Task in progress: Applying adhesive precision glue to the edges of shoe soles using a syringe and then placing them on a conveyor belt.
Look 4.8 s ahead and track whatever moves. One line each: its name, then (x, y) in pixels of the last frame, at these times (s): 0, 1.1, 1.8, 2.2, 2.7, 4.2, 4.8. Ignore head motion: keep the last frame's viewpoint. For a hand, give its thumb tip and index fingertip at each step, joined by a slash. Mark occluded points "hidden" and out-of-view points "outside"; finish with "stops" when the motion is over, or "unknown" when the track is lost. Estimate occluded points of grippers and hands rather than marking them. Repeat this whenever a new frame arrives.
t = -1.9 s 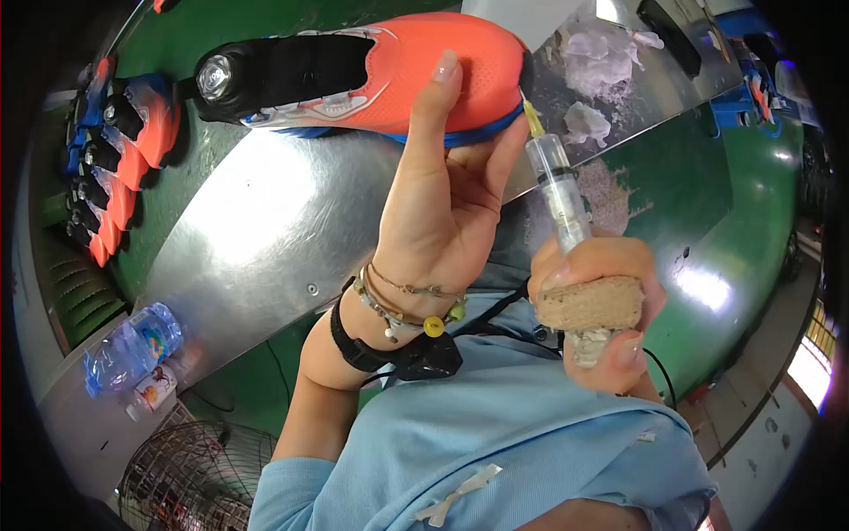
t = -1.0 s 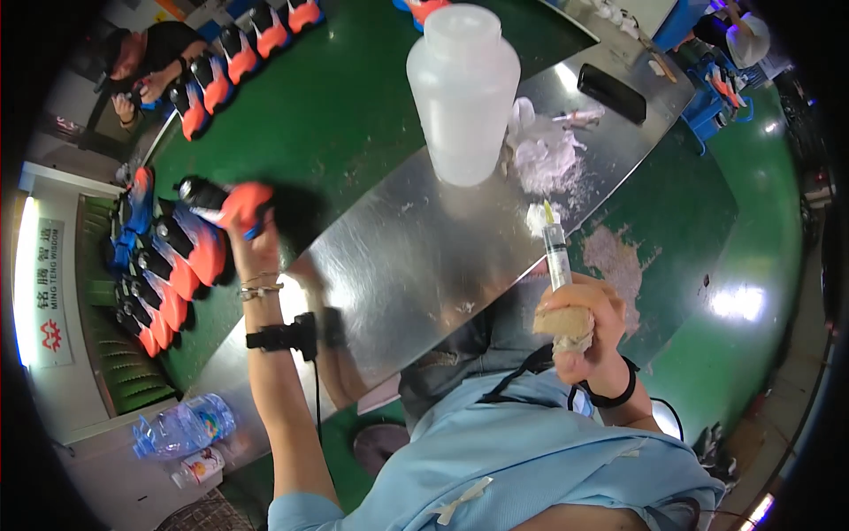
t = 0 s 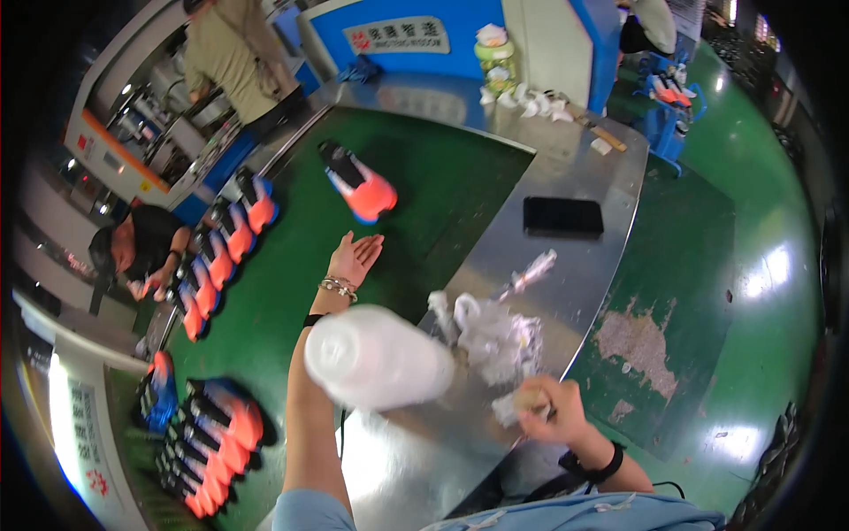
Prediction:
glue syringe with padded grip: (528, 398) (570, 361) outside outside outside (432, 504) (403, 481)
orange and blue sneaker: (358, 183) (362, 514) outside outside outside (323, 480) (334, 469)
left hand: (350, 231)/(371, 236) (282, 477)/(282, 456) outside/(280, 518) outside/(280, 514) outside/(249, 482) (215, 442)/(216, 416) (255, 485)/(269, 486)
right hand: (521, 414)/(526, 392) (548, 378)/(564, 357) outside outside outside (465, 500)/(453, 511) (432, 474)/(416, 488)

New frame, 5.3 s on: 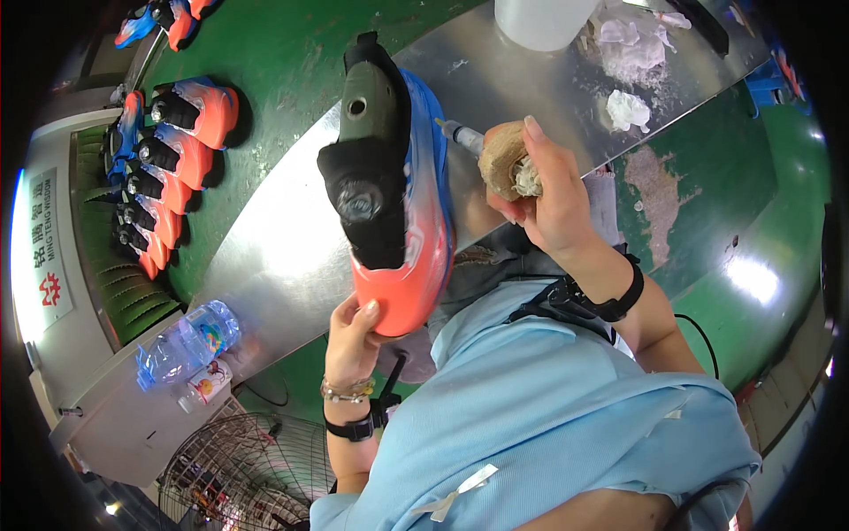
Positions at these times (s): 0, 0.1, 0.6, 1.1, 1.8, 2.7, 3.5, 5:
glue syringe with padded grip: (480, 146) (484, 151) (510, 219) (639, 215) (657, 185) (609, 195) (663, 95) (599, 87)
orange and blue sneaker: (389, 192) (401, 195) (390, 200) (431, 140) (445, 111) (433, 64) (205, 97) (205, 97)
left hand: (369, 302)/(380, 285) (390, 303)/(400, 281) (411, 309)/(444, 256) (499, 206)/(532, 159) (545, 132)/(558, 96) (525, 60)/(560, 81) (244, 209)/(241, 187) (320, 260)/(304, 233)
right hand: (534, 123)/(484, 155) (541, 126)/(489, 161) (617, 179)/(534, 241) (765, 285)/(649, 243) (763, 289)/(664, 226) (584, 301)/(604, 239) (658, 104)/(652, 94) (575, 119)/(588, 100)

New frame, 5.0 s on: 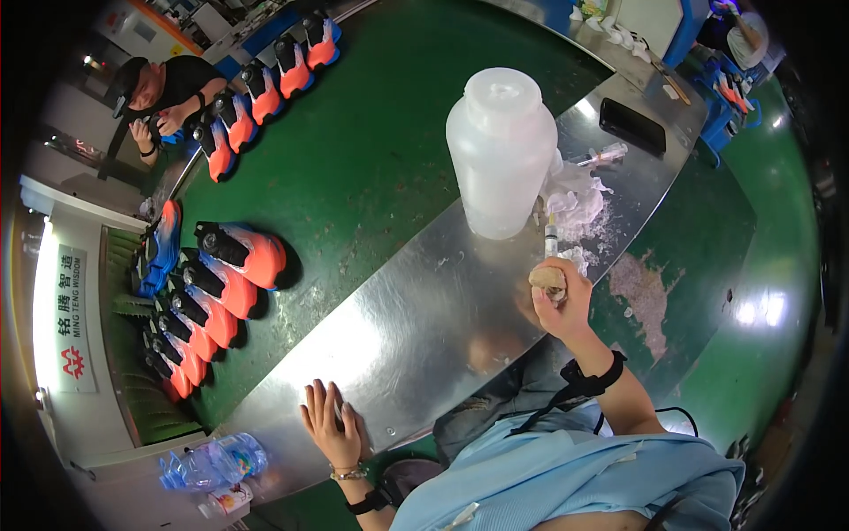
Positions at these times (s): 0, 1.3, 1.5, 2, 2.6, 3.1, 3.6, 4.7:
glue syringe with padded grip: (550, 255) (556, 254) (554, 254) (553, 256) (551, 256) (547, 256) (554, 288) (569, 294)
orange and blue sneaker: (263, 90) (263, 90) (263, 90) (263, 90) (263, 90) (263, 90) (263, 90) (276, 129)
right hand: (534, 288)/(543, 268) (542, 284)/(548, 266) (541, 283)/(548, 265) (539, 284)/(547, 266) (535, 283)/(543, 265) (531, 287)/(542, 269) (540, 300)/(549, 280) (559, 304)/(568, 289)

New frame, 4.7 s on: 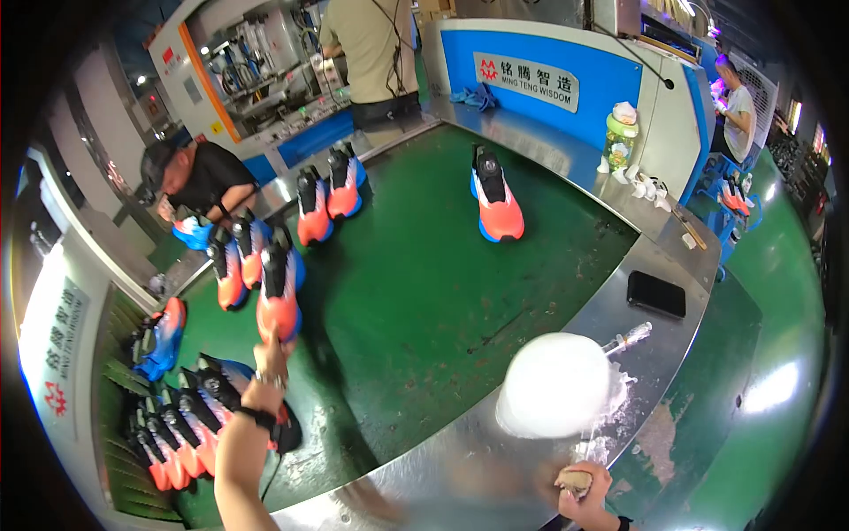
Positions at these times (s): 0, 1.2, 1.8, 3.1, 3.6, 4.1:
glue syringe with padded grip: (576, 475) (583, 526) outside outside outside outside
orange and blue sneaker: (280, 285) outside outside (356, 520) (344, 516) (346, 518)
left hand: (273, 321)/(280, 333) outside/(341, 522) outside (270, 517)/(257, 447) (221, 472)/(229, 437) (220, 461)/(229, 434)
right hand: (566, 485)/(576, 471) outside/(601, 524) unknown

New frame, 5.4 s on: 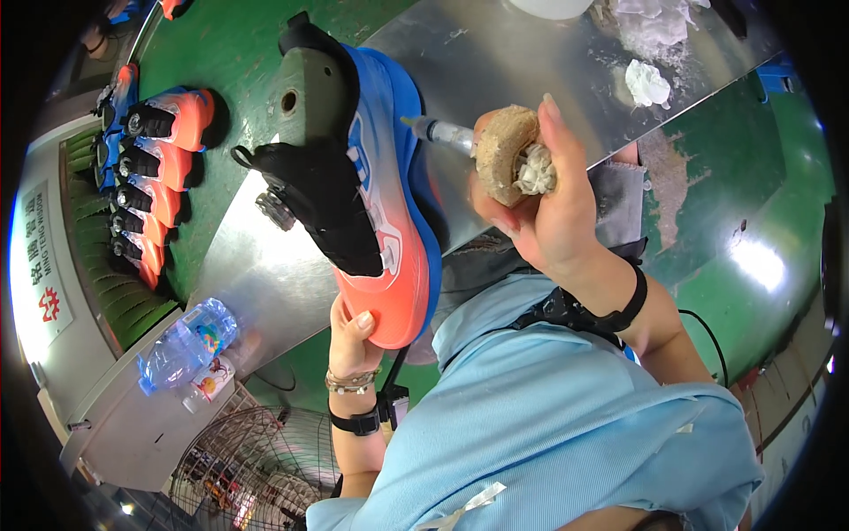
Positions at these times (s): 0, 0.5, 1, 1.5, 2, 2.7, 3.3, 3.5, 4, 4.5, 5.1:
glue syringe with padded grip: (462, 139) (452, 224) (654, 246) (681, 221) (658, 192) (631, 198) (693, 152) (694, 78) (700, 86) (709, 83) (602, 63)
orange and blue sneaker: (365, 192) (347, 203) (400, 160) (426, 114) (420, 66) (423, 65) (394, 85) (375, 171) (324, 163) (373, 228) (376, 235)
left hand: (365, 314)/(373, 275) (352, 319)/(396, 267) (454, 235)/(512, 155) (502, 145)/(538, 79) (529, 75)/(552, 72) (540, 59)/(553, 66) (520, 117)/(534, 108) (422, 270)/(436, 257) (344, 237)/(278, 201) (346, 270)/(337, 259) (350, 271)/(343, 269)
right hand: (550, 102)/(479, 152) (544, 125)/(472, 235) (792, 265)/(695, 291) (811, 370)/(708, 273) (743, 327)/(662, 240) (684, 309)/(631, 246) (740, 248)/(695, 175) (754, 95)/(702, 72) (748, 91)/(711, 81) (756, 107)/(714, 87) (591, 167)/(605, 87)

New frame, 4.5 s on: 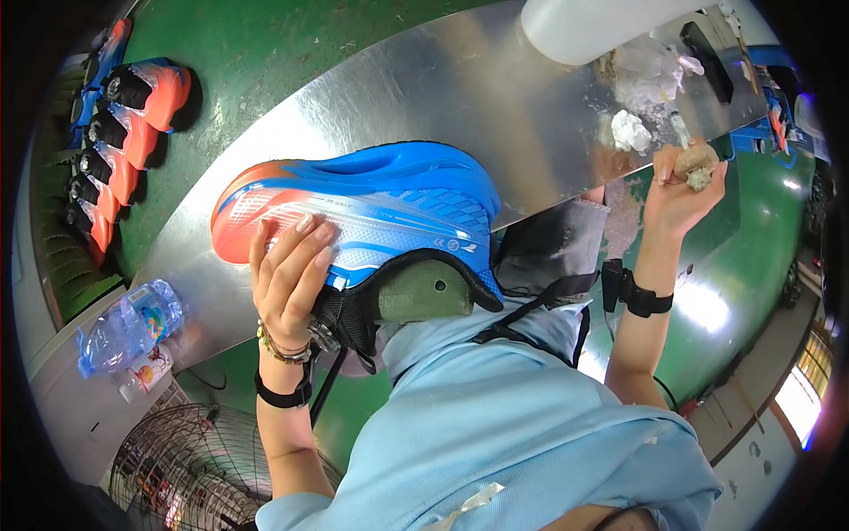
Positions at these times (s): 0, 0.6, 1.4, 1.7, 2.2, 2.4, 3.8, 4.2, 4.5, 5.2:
glue syringe with padded grip: (686, 141) (611, 114) (468, 76) (468, 75) (471, 69) (499, 59) (531, 123) stops
orange and blue sneaker: (365, 226) (365, 233) (354, 227) (352, 223) (352, 213) (351, 200) (234, 13) (231, 14) stops
left hand: (327, 266)/(325, 251) (329, 267)/(329, 263) (327, 259)/(326, 247) (324, 254)/(323, 239) (315, 245)/(320, 218) (310, 242)/(321, 211) (234, 49)/(199, 24) (233, 48)/(196, 26) (229, 50)/(196, 27) (227, 52)/(191, 33)
right hand: (724, 164)/(689, 144) (586, 197)/(607, 133) (462, 164)/(457, 113) (465, 162)/(458, 118) (468, 155)/(458, 109) (487, 139)/(485, 92) (523, 183)/(523, 152) stops

